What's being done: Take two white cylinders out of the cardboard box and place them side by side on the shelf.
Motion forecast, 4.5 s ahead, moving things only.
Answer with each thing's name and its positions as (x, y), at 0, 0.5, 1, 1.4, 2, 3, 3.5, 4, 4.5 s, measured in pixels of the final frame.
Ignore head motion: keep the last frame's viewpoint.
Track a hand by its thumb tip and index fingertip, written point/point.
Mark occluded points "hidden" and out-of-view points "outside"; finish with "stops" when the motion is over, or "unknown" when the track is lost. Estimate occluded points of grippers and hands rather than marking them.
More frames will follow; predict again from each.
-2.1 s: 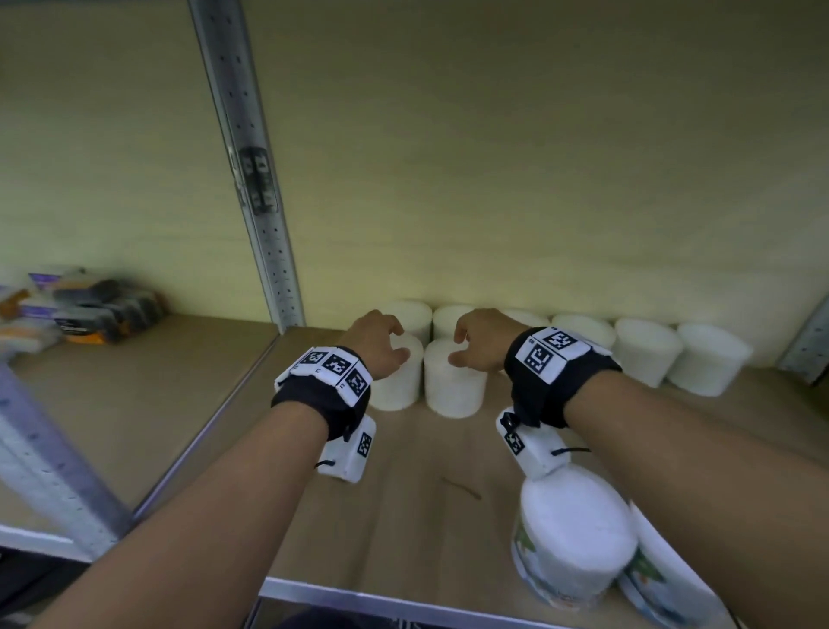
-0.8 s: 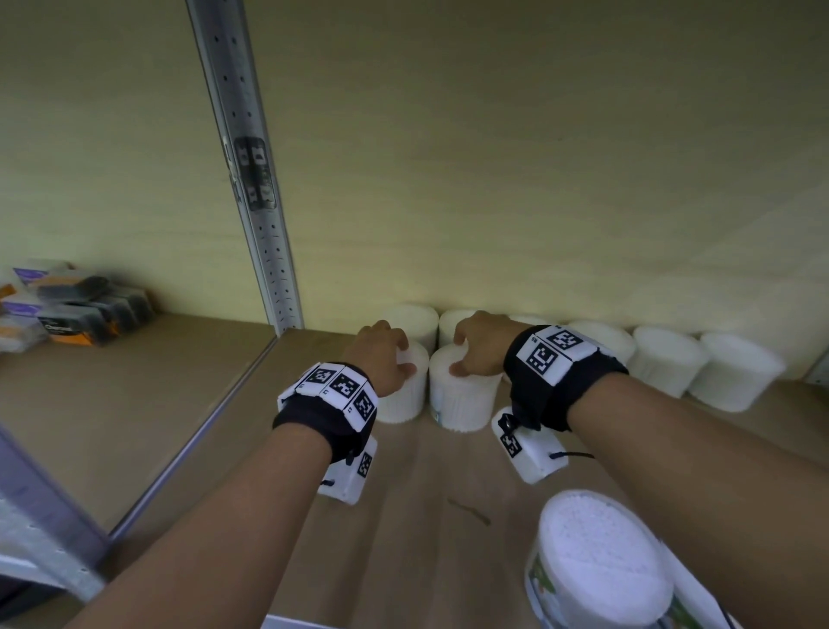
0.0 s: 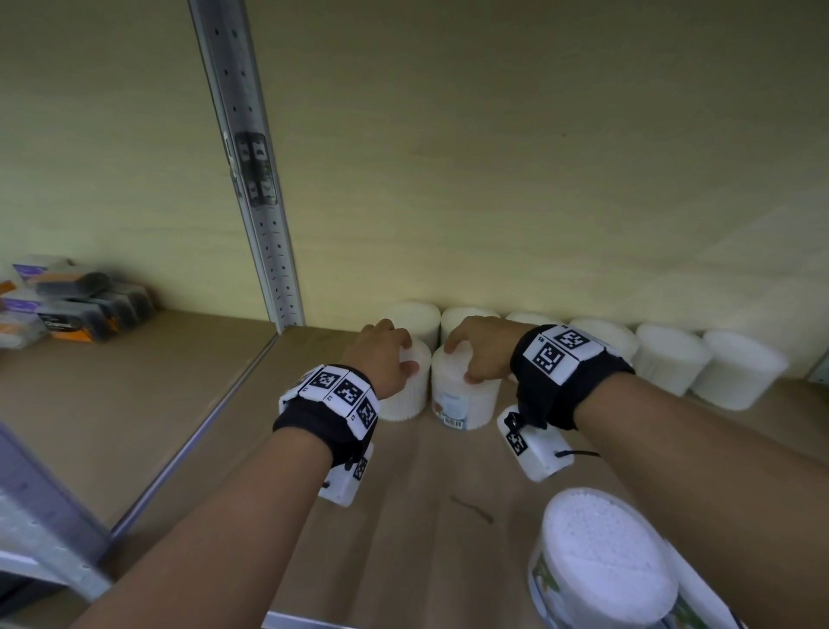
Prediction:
right hand: (470, 373)/(448, 343) (452, 377)/(465, 347) (449, 366)/(459, 340) (446, 377)/(462, 344) (458, 383)/(453, 343) (457, 377)/(461, 349) (455, 372)/(461, 344) (455, 374)/(463, 337) (461, 371)/(464, 337)

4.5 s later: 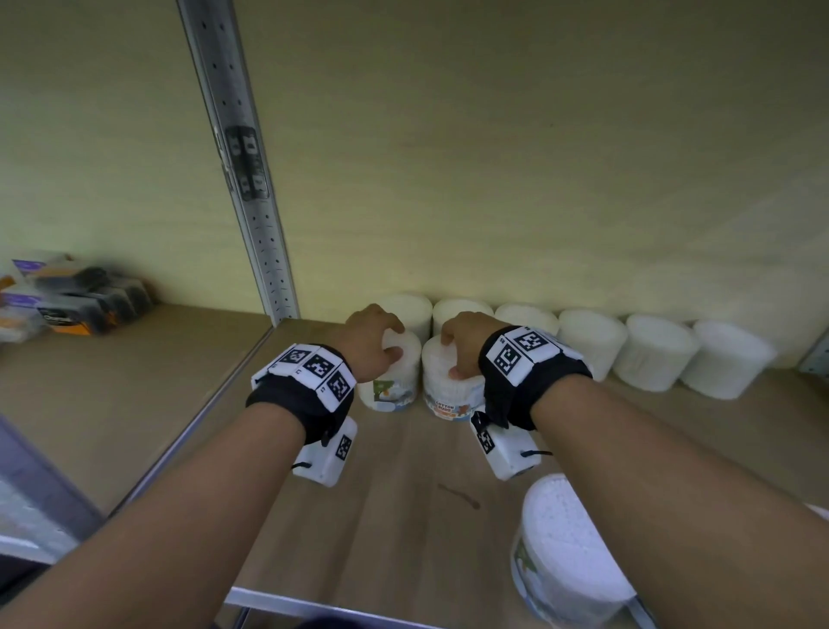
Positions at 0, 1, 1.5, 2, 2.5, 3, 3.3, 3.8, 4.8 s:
white cylindrical tub with label: (390, 375) (395, 376) (392, 375) (391, 376) (383, 399) (360, 466) (355, 514) (363, 538) (407, 559)
white cylindrical tub with label: (452, 380) (453, 380) (454, 380) (453, 382) (452, 403) (443, 466) (449, 521) (463, 550) (470, 553)
left hand: (399, 347)/(400, 328) (407, 348)/(387, 328) (394, 357)/(397, 331) (394, 358)/(397, 331) (393, 376)/(401, 343) (367, 447)/(384, 406) (363, 493)/(381, 445) (373, 516)/(389, 463) (600, 388)/(589, 348)
right hand: (451, 362)/(455, 329) (447, 367)/(451, 339) (444, 361)/(451, 333) (453, 375)/(446, 340) (436, 397)/(448, 351) (433, 466)/(433, 412) (445, 517)/(437, 460) (462, 560)/(446, 486) (665, 394)/(653, 372)

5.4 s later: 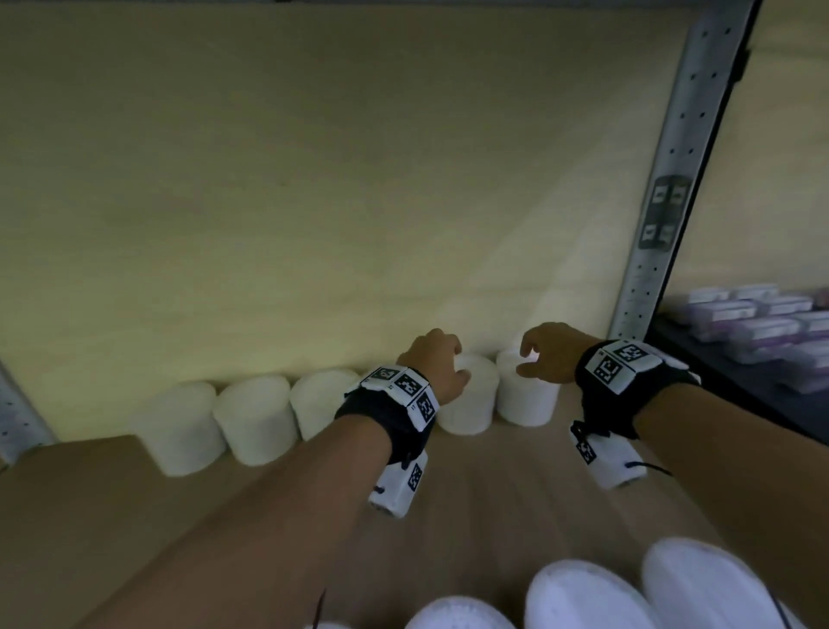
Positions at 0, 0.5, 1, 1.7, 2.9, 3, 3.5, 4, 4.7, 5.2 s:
left hand: (470, 373)/(455, 352) (479, 379)/(465, 360) (479, 379)/(467, 360) (480, 379)/(465, 358) (479, 379)/(465, 360) (480, 380)/(466, 360) (478, 381)/(465, 360) (480, 381)/(465, 359) (463, 380)/(476, 362) (485, 375)/(460, 361)
right hand: (515, 366)/(525, 352) (516, 372)/(526, 354) (529, 368)/(525, 350) (538, 379)/(522, 356) (518, 366)/(532, 347) (516, 376)/(535, 357) (534, 379)/(524, 355) (525, 382)/(531, 354) (530, 381)/(529, 355) (534, 382)/(536, 368)

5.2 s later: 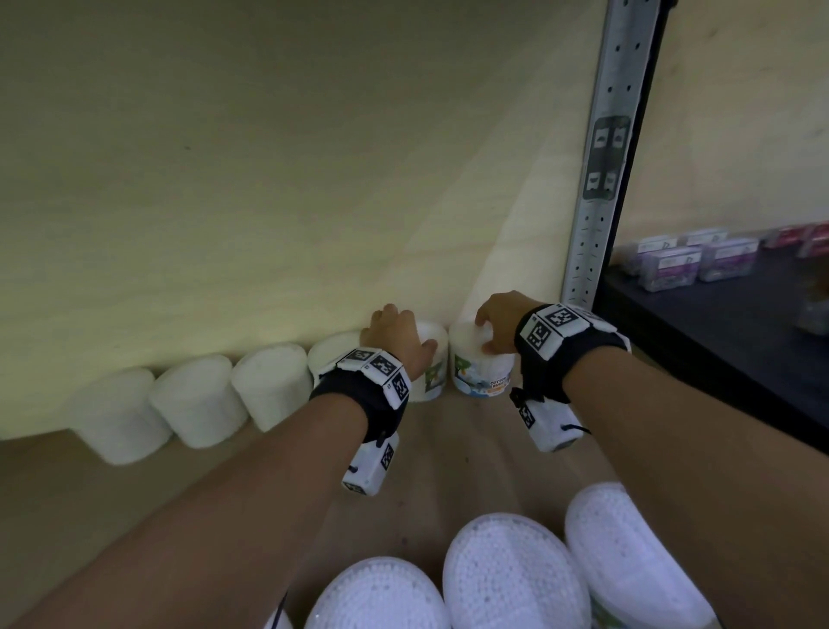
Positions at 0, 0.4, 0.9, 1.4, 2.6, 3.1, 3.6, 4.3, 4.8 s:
white cylindrical tub with label: (482, 361) (481, 361) (482, 361) (482, 360) (543, 461) (553, 460) (539, 453) hidden hidden
white cylindrical tub with label: (429, 367) (425, 367) (424, 368) (422, 367) (462, 467) (490, 475) (457, 488) stops
white cylindrical tub with label: (330, 351) (330, 351) (330, 351) (330, 351) (330, 351) (330, 351) (330, 351) (330, 382) (336, 381)
left hand: (432, 338)/(409, 327) (421, 343)/(416, 324) (432, 346)/(406, 334) (431, 341)/(420, 321) (483, 446)/(454, 418) (495, 498)/(475, 465) (403, 427)/(397, 400) (279, 375)/(275, 351) (282, 375)/(277, 354)
right hand: (483, 342)/(488, 329) (479, 340)/(481, 317) (480, 343)/(479, 317) (482, 341)/(481, 316) (540, 455)/(542, 396) (560, 476)/(555, 419) (487, 396)/(489, 379) (331, 357)/(353, 335) (328, 364)/(355, 340)

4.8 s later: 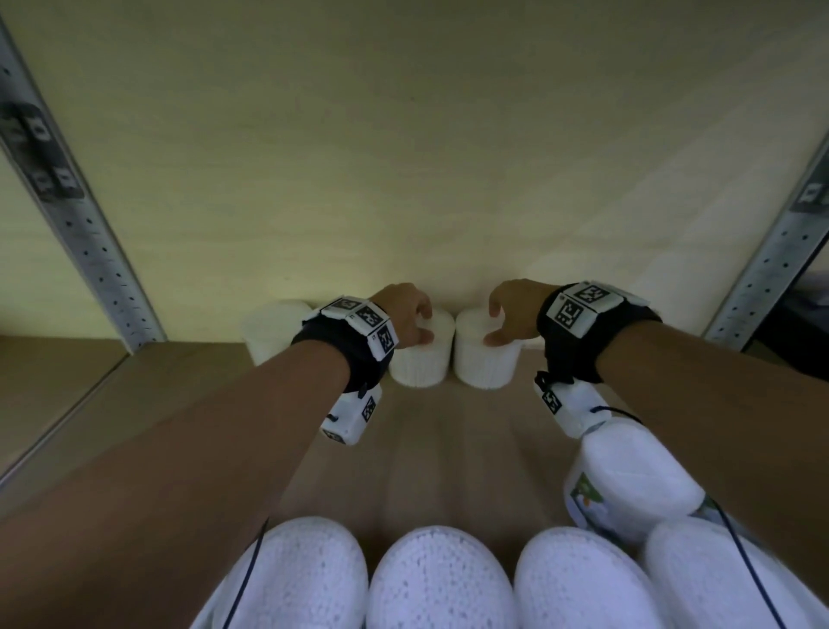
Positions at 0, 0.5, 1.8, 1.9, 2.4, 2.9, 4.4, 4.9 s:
right hand: (478, 334)/(499, 315) (495, 326)/(484, 308) (471, 334)/(493, 315) (474, 334)/(492, 314) (473, 323)/(483, 306) (481, 338)/(485, 309) (480, 342)/(490, 321) (480, 343)/(491, 323)

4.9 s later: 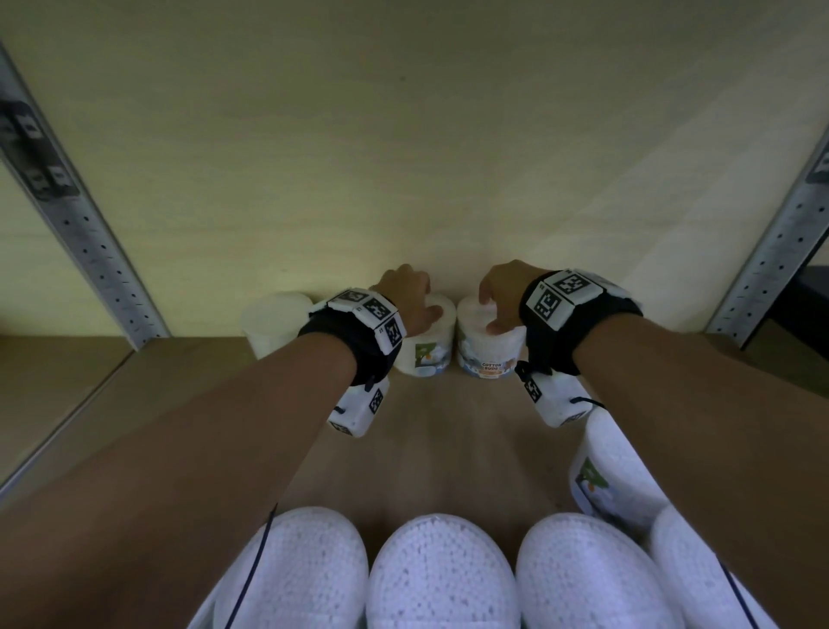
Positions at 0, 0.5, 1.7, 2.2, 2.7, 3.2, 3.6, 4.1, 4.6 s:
white cylindrical tub with label: (488, 341) (488, 341) (488, 341) (498, 384) (509, 439) (517, 449) (523, 451) (546, 482) (546, 482)
white cylindrical tub with label: (425, 340) (424, 341) (423, 341) (424, 388) (426, 460) (429, 477) (423, 471) stops
white cylindrical tub with label: (276, 322) (276, 322) (276, 322) (276, 322) (276, 322) (276, 322) (276, 322) (276, 322) (283, 342)
left hand: (438, 309)/(423, 292) (434, 321)/(435, 297) (438, 323)/(431, 298) (446, 373)/(435, 341) (431, 455)/(437, 410) (433, 489)/(441, 436) (427, 450)/(433, 401) (282, 348)/(282, 316) (284, 318)/(283, 301)
right hand: (482, 330)/(494, 310) (484, 327)/(493, 310) (484, 334)/(491, 311) (497, 378)/(494, 330) (517, 462)/(515, 402) (522, 505)/(519, 422) (522, 456)/(509, 402) (395, 336)/(394, 319) (335, 327)/(361, 303)

